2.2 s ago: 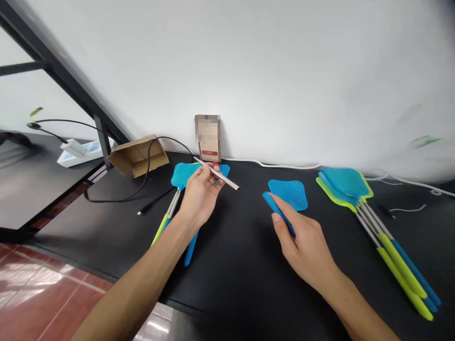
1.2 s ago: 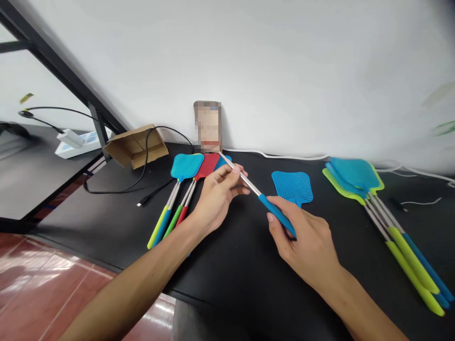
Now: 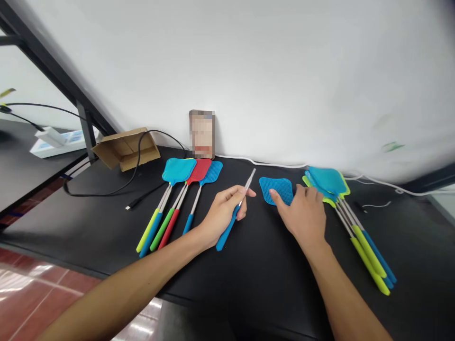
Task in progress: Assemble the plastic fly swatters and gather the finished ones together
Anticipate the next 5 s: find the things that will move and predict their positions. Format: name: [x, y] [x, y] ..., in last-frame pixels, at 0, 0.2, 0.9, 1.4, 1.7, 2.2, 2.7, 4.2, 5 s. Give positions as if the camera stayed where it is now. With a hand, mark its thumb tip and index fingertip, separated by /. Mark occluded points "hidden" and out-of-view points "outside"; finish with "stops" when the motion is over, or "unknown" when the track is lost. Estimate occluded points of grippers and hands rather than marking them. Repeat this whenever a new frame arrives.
telescopic metal rod: [245, 189] [252, 197] [291, 205] [269, 207] [326, 221] [266, 212] [245, 195] [261, 213] [262, 212]
blue swatter handle grip: [227, 230] [227, 236] [219, 249] [219, 249] [221, 264] [219, 262] [221, 242] [210, 250] [209, 245]
blue mesh swatter head: [276, 190] [275, 191] [263, 203] [263, 203] [263, 203] [263, 203] [273, 205] stops
left hand: [248, 186]/[255, 196] [255, 196]/[262, 199] [270, 214]/[264, 237] [265, 206]/[263, 228] [283, 235]/[276, 260] [266, 211]/[267, 233] [247, 187]/[254, 175] [265, 215]/[269, 227] [265, 213]/[264, 231]
right hand: [274, 190]/[295, 185] [275, 186]/[274, 183] [329, 176]/[329, 181] [284, 190]/[286, 201] [383, 186]/[390, 200] [271, 203]/[268, 218] [277, 196]/[286, 191] [274, 199]/[263, 197] [274, 201]/[275, 213]

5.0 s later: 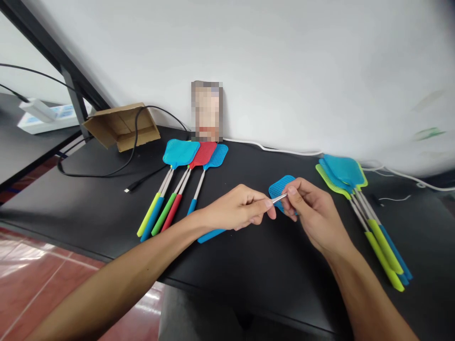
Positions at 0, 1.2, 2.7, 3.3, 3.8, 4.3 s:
telescopic metal rod: [274, 201] [264, 184] [265, 188] [264, 196] [261, 188] [276, 201]
blue swatter handle grip: [213, 234] [227, 226] [207, 191] [206, 202] [199, 187] [222, 243]
blue mesh swatter head: [283, 192] [282, 203] [312, 186] [305, 189] [299, 191] [330, 166]
left hand: [278, 203]/[274, 221] [266, 191]/[275, 188] [259, 192]/[265, 188] [263, 198]/[260, 211] [250, 190]/[257, 189] [280, 199]/[278, 222]
right hand: [289, 190]/[288, 203] [273, 205]/[296, 194] [314, 178]/[323, 158] unknown

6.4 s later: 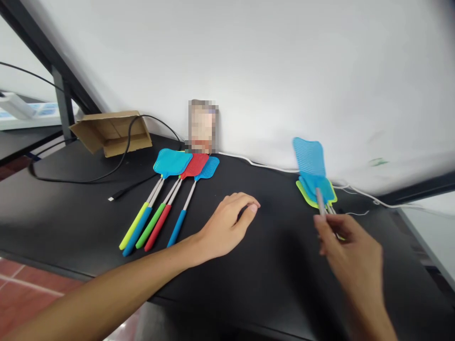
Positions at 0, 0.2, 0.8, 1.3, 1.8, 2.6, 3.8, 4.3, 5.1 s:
telescopic metal rod: [321, 203] [341, 211] [339, 214] [338, 217] [338, 217] [338, 217] [338, 217] [338, 217] hidden
blue swatter handle grip: [321, 259] [360, 278] [356, 255] stops
blue mesh swatter head: [309, 156] [324, 177] [323, 187] stops
telescopic metal rod: [190, 195] [190, 195] [190, 195] [190, 195] [235, 210] [248, 188] [196, 154] [248, 194] [245, 229]
blue swatter handle grip: [177, 228] [177, 228] [177, 228] [177, 228] [214, 265] [239, 249] [232, 250] [276, 214] hidden
blue mesh swatter head: [209, 168] [209, 168] [209, 168] [209, 168] [253, 181] [264, 145] [154, 81] [289, 156] [278, 175]
red fly swatter: [175, 192] [175, 192] [175, 192] [175, 192] [210, 196] [180, 193] stops
left hand: [256, 205]/[262, 208] [259, 214]/[265, 217] [248, 202]/[250, 205] [195, 200]/[184, 209] [232, 216]/[224, 225] [250, 201]/[240, 212] [202, 146]/[207, 154] [256, 197]/[255, 199] [264, 211]/[264, 217]
right hand: [325, 217]/[329, 222] [341, 222]/[346, 229] [282, 198]/[280, 198] [258, 198]/[255, 203] [275, 191]/[265, 194] [269, 193]/[259, 199] [230, 244]/[246, 255] [269, 203]/[283, 215] [277, 195]/[270, 209]

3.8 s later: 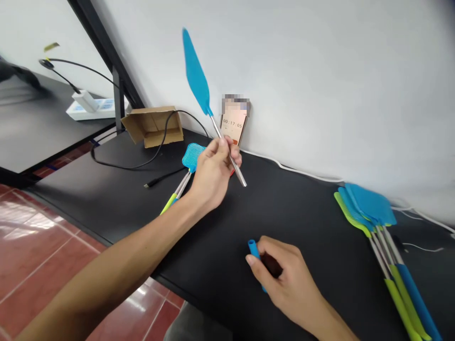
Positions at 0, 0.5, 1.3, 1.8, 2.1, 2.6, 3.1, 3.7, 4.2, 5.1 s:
telescopic metal rod: [228, 152] [280, 200] [272, 240] [268, 245] [268, 247] [260, 230] [263, 225] [265, 242] [266, 240] [258, 183]
blue swatter handle grip: [257, 259] [309, 226] hidden hidden hidden [306, 232] stops
blue mesh swatter head: [196, 73] [340, 162] [317, 183] [331, 200] [341, 202] [335, 194] [296, 194] stops
left hand: [235, 143]/[240, 151] [290, 206]/[287, 207] [298, 223]/[297, 230] [299, 228]/[288, 244] [301, 232]/[289, 247] [282, 205]/[283, 215] [288, 206]/[292, 212] [299, 225]/[297, 244] [298, 222]/[295, 242] [267, 183]/[267, 184]
right hand: [255, 251]/[271, 268] [299, 212]/[316, 229] [317, 207]/[304, 221] [314, 217]/[309, 232] [325, 219]/[321, 238] [329, 201]/[334, 219] [319, 201]/[326, 196] [300, 220]/[293, 225] [303, 217]/[298, 227] [303, 208]/[309, 220]

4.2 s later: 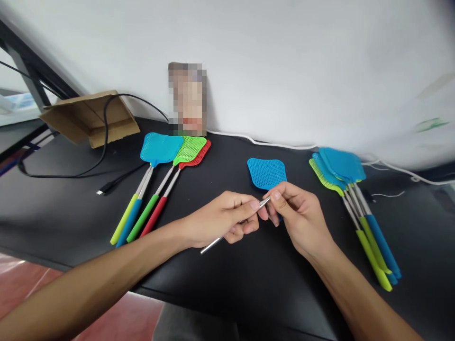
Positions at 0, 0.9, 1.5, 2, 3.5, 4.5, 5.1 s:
telescopic metal rod: [235, 225] [222, 166] [239, 183] [242, 205] [238, 202] [232, 168] [221, 164]
blue swatter handle grip: [280, 207] [280, 207] [276, 196] [276, 216] [275, 215] [264, 195] [268, 205]
left hand: [265, 200]/[264, 221] [229, 164]/[232, 166] [248, 180]/[247, 187] [253, 203]/[246, 189] [245, 202]/[224, 210] [240, 173]/[236, 184] [233, 164]/[231, 171]
right hand: [271, 194]/[268, 205] [275, 183]/[283, 194] [274, 195]/[282, 191] [274, 208]/[294, 225] [267, 203]/[282, 215] [264, 200]/[266, 205] [261, 205]/[258, 200]

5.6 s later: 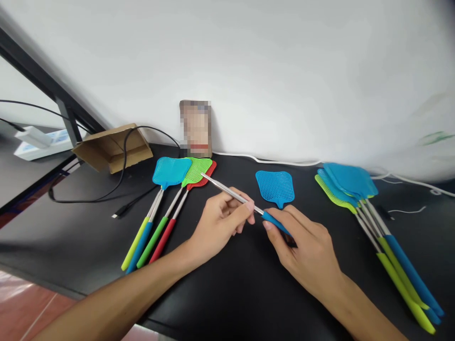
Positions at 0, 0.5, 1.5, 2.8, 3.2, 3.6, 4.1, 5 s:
telescopic metal rod: [232, 194] [233, 194] [236, 201] [275, 219] [306, 216] [304, 217] [284, 218] [266, 223]
blue swatter handle grip: [278, 224] [278, 227] [278, 237] [206, 278] [204, 281] [205, 283] [206, 280] [207, 279]
left hand: [255, 201]/[252, 206] [223, 174]/[233, 193] [233, 186]/[239, 202] [270, 222]/[265, 248] [276, 235]/[267, 261] [271, 238]/[266, 264] [270, 231]/[265, 257] [269, 223]/[266, 245]
right hand: [270, 224]/[264, 214] [271, 226]/[270, 223] [267, 233]/[272, 239] [289, 202]/[289, 214] [357, 179]/[355, 187] [349, 182]/[347, 191] [310, 193]/[307, 199] [274, 213]/[267, 220]

